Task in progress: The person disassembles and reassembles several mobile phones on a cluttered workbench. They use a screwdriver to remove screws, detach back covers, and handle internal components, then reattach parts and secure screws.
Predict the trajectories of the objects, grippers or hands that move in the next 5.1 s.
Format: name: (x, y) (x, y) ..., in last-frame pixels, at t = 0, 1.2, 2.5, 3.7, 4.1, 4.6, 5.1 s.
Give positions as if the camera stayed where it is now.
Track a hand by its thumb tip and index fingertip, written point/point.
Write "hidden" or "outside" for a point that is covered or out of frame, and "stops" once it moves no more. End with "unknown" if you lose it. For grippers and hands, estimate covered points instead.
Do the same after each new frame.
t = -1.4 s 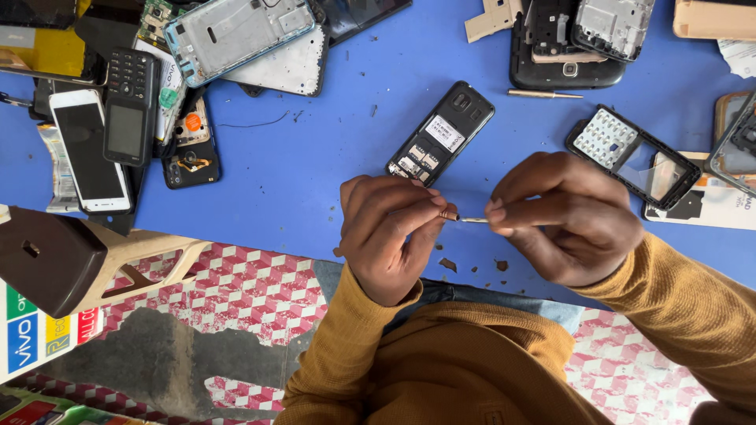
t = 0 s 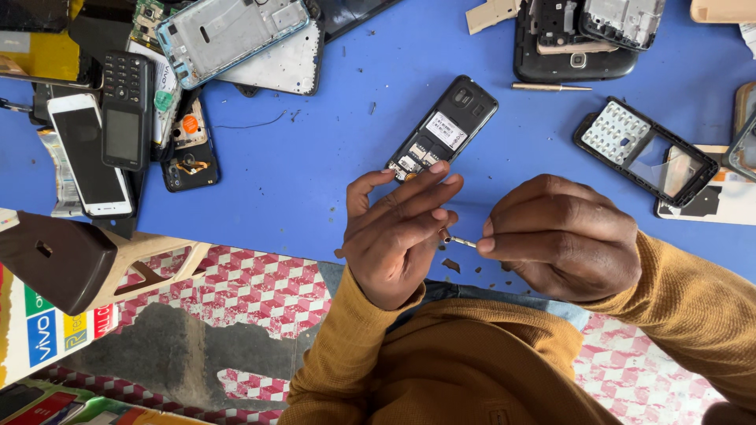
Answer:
left hand: (452, 211)/(434, 223) (449, 204)/(431, 221) (441, 210)/(426, 226) (419, 223)/(401, 216) (416, 222)/(397, 214) (375, 214)/(376, 198) (362, 214)/(365, 206)
right hand: (474, 242)/(486, 236) (489, 263)/(476, 246) (475, 259)/(461, 243) (459, 231)/(505, 211) (465, 221)/(475, 194) (456, 220)/(462, 205) (461, 213)/(467, 202)

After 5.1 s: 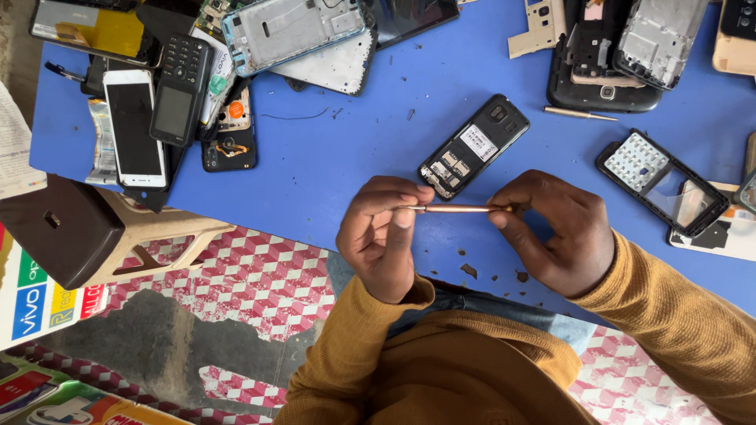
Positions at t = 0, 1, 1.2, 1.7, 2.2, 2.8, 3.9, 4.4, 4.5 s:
copper precision screwdriver: (458, 209) (512, 215) (509, 214) (506, 217) (508, 209) (511, 215) (515, 217) (510, 221) (510, 221)
left hand: (404, 205)/(407, 198) (465, 217)/(464, 208) (464, 213)/(463, 208) (461, 213)/(458, 212) (448, 205)/(446, 203) (463, 214)/(461, 211) (471, 218)/(467, 215) (470, 219)/(460, 221) (470, 219)/(460, 222)

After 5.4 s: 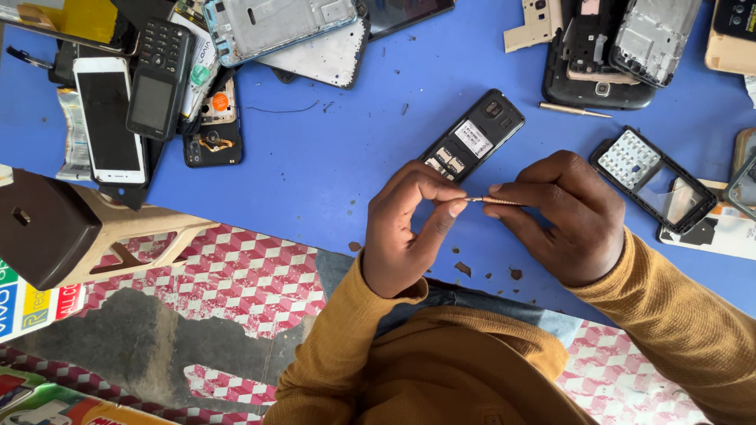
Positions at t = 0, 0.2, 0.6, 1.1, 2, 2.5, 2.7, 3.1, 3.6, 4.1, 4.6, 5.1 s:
black keypad phone body with teal keys: (469, 141) (469, 141) (469, 141) (469, 141) (478, 145) (479, 145) (480, 145) (475, 151) (491, 157) (511, 156) (511, 154) (505, 142)
copper precision screwdriver: (520, 203) (519, 206) (521, 206) (534, 197) (577, 138) (610, 105) (620, 104) (578, 126) (565, 202) (554, 204) (554, 200) (556, 195)
left hand: (461, 200)/(457, 197) (471, 204)/(469, 194) (468, 202)/(463, 192) (467, 204)/(463, 199) (463, 190)/(439, 133) (461, 189)/(440, 133) (459, 189)/(454, 133) (474, 189)/(466, 130) (478, 182)/(473, 153) (471, 191)/(464, 165) (467, 189)/(462, 165) (472, 182)/(465, 174)
right hand: (485, 211)/(498, 187) (484, 212)/(495, 190) (481, 216)/(497, 193) (526, 202)/(554, 165) (552, 142)/(544, 146) (593, 115)/(582, 127) (597, 119)/(581, 125) (548, 156)/(553, 143) (524, 191)/(534, 176) (507, 196)/(519, 187) (511, 192)/(518, 182) (513, 183)/(520, 176)

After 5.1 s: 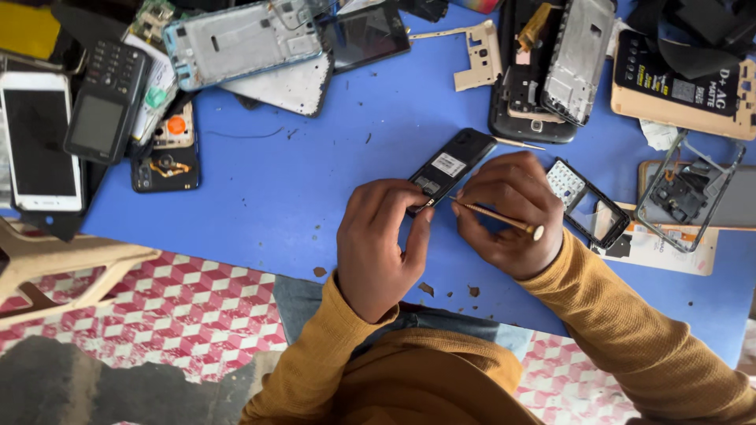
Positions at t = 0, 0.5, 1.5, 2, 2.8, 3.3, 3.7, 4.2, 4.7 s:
black keypad phone body with teal keys: (446, 170) (463, 179) (448, 174) (451, 172) (448, 170) (440, 173) (438, 177) (438, 166) (436, 167)
copper precision screwdriver: (497, 216) (567, 149) (506, 216) (510, 211) (511, 200) (500, 215) (503, 215) (494, 211) (502, 203)
left hand: (426, 207)/(419, 200) (428, 207)/(423, 199) (432, 206)/(421, 204) (435, 209)/(423, 207) (435, 208)/(422, 208) (422, 205)/(410, 207) (421, 211)/(407, 211) (435, 227)/(411, 180) (407, 214)/(414, 174)
right hand: (459, 206)/(466, 201) (523, 137)/(534, 131) (463, 201)/(474, 201) (466, 192)/(478, 194) (467, 188)/(480, 189) (465, 200)/(469, 193) (469, 208)/(471, 201) (463, 206)/(464, 193) (464, 209)/(469, 198)

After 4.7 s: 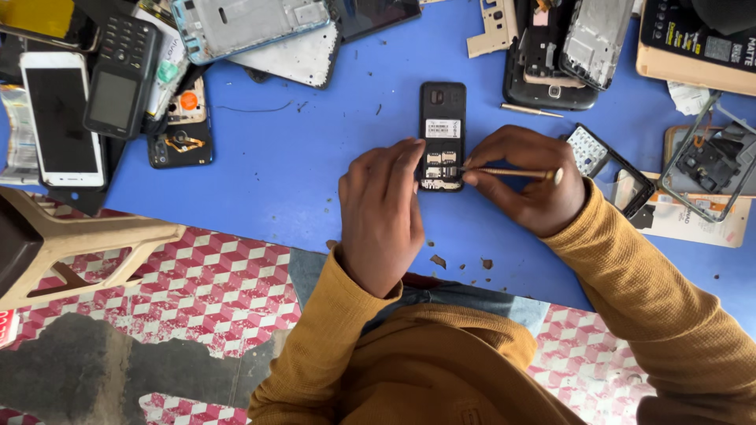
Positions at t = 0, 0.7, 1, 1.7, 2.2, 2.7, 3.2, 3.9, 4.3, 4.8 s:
black keypad phone body with teal keys: (442, 137) (403, 147) (423, 179) (421, 134) (412, 159) (415, 156) (417, 158) (417, 159) (410, 157) (417, 158)
copper precision screwdriver: (512, 172) (536, 147) (520, 155) (498, 157) (508, 177) (526, 159) (526, 158) (516, 166) (510, 165) (484, 178)
left hand: (414, 186)/(420, 144) (436, 194)/(426, 182) (449, 208)/(432, 197) (442, 174)/(459, 139) (428, 173)/(419, 157) (426, 171)/(421, 155) (428, 172)/(424, 157) (429, 175)/(423, 160) (440, 175)/(427, 148) (448, 175)/(438, 142)
right hand: (472, 181)/(477, 169) (495, 152)/(497, 163) (498, 154)/(474, 134) (467, 176)/(463, 142) (475, 173)/(469, 151) (498, 158)/(489, 153) (495, 160)/(489, 153) (477, 167)/(478, 157) (472, 171)/(476, 162) (467, 172)/(475, 163)

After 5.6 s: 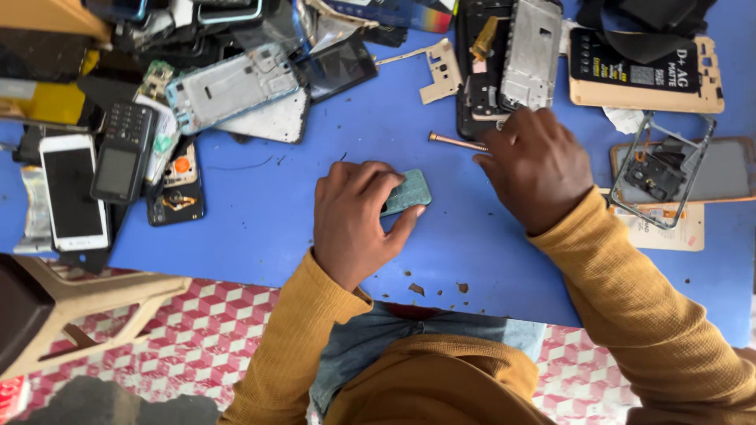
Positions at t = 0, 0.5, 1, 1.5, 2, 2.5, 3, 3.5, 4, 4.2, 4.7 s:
copper precision screwdriver: (470, 144) (464, 163) stops
thin silver metal tool: (486, 147) (486, 147) (473, 169) (458, 195) (441, 202) (436, 211) (438, 220) (436, 224) (430, 237) (437, 229) (456, 205)
left hand: (418, 209)/(400, 185) (418, 210)/(397, 186) (415, 209)/(396, 188) (415, 206)/(400, 186) (405, 214)/(389, 196) (409, 217)/(388, 201) (410, 215)/(387, 202) (412, 212)/(388, 201) (411, 216)/(392, 196) (410, 214)/(391, 194) (411, 220)/(386, 201)
right hand: (482, 164)/(491, 147) (492, 156)/(458, 145) (495, 164)/(480, 148) (451, 200)/(455, 185) (446, 206)/(452, 195) (439, 213)/(444, 217) (447, 224)/(449, 226) (453, 239)/(440, 230) (441, 239)/(424, 231) (437, 226)/(427, 219) (449, 205)/(448, 199)

